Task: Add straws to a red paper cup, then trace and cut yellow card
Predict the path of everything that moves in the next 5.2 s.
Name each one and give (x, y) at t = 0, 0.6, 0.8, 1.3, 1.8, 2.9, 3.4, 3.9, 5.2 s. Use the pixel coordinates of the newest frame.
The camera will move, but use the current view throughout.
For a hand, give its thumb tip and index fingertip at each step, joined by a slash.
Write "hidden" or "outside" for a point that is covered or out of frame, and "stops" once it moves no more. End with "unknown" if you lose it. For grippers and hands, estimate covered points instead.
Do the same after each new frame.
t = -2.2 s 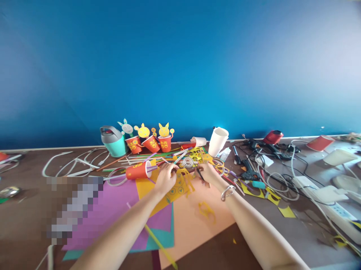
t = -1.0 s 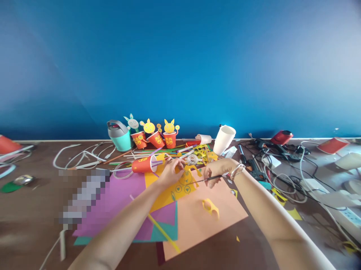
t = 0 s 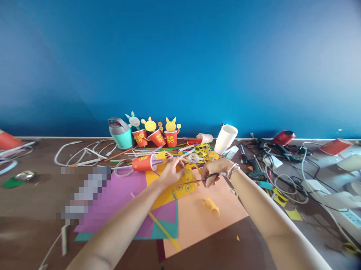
right hand: (209, 189)/(205, 187) (210, 189)/(206, 188) (209, 189)/(206, 188) (210, 190)/(207, 188) (209, 190)/(206, 188) (208, 193)/(207, 191) (207, 193)/(207, 191) (205, 193)/(207, 191) (200, 191)/(202, 189)

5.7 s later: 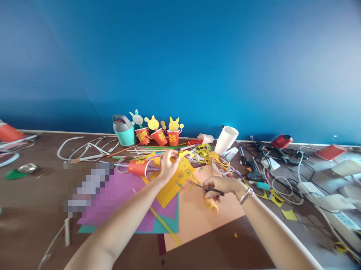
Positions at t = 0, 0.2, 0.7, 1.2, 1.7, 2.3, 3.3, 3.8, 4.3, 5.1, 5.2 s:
black-handled scissors: (205, 188) (199, 190) (196, 189) (194, 190) (192, 190) (189, 194) (197, 164) (208, 159) (205, 160) (195, 167) (195, 167)
large yellow card sheet: (170, 181) (169, 181) (169, 182) (169, 182) (169, 181) (170, 182) (173, 184) (176, 191) stops
small yellow card piece with traced shapes: hidden hidden hidden hidden hidden hidden (186, 167) (188, 163) (190, 159) (187, 156) (187, 156)
left hand: (178, 158)/(177, 155) (177, 158)/(175, 154) (177, 156)/(174, 153) (177, 156)/(174, 153) (175, 155)/(171, 152) (174, 154)/(172, 153) (177, 157)/(175, 155) (178, 159)/(177, 159) (188, 162)/(185, 164) (186, 159)/(186, 159) (186, 159)/(186, 160)
right hand: (207, 201)/(209, 198) (197, 198)/(198, 198) (198, 196)/(196, 197) (197, 192)/(199, 195) (196, 195)/(194, 197) (182, 195)/(182, 195) (190, 165)/(193, 162) (200, 159)/(203, 155) (196, 159)/(200, 157) (187, 167)/(189, 169) (186, 168)/(188, 169)

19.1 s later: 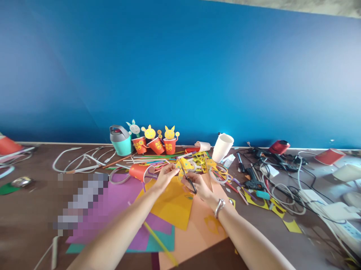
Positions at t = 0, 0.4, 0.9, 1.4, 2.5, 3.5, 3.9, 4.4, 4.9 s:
left hand: (180, 169)/(176, 173) (179, 168)/(175, 173) (178, 167)/(175, 172) (182, 170)/(180, 173) (181, 169)/(176, 173) (178, 167)/(175, 172) (177, 167)/(174, 172) (176, 166)/(172, 172) (174, 165)/(172, 170)
right hand: (180, 182)/(184, 185) (180, 183)/(185, 185) (180, 183)/(185, 185) (180, 184)/(180, 182) (181, 183)/(182, 184) (181, 183)/(180, 173) (181, 184)/(179, 173) (181, 185)/(180, 176) (181, 186)/(179, 181)

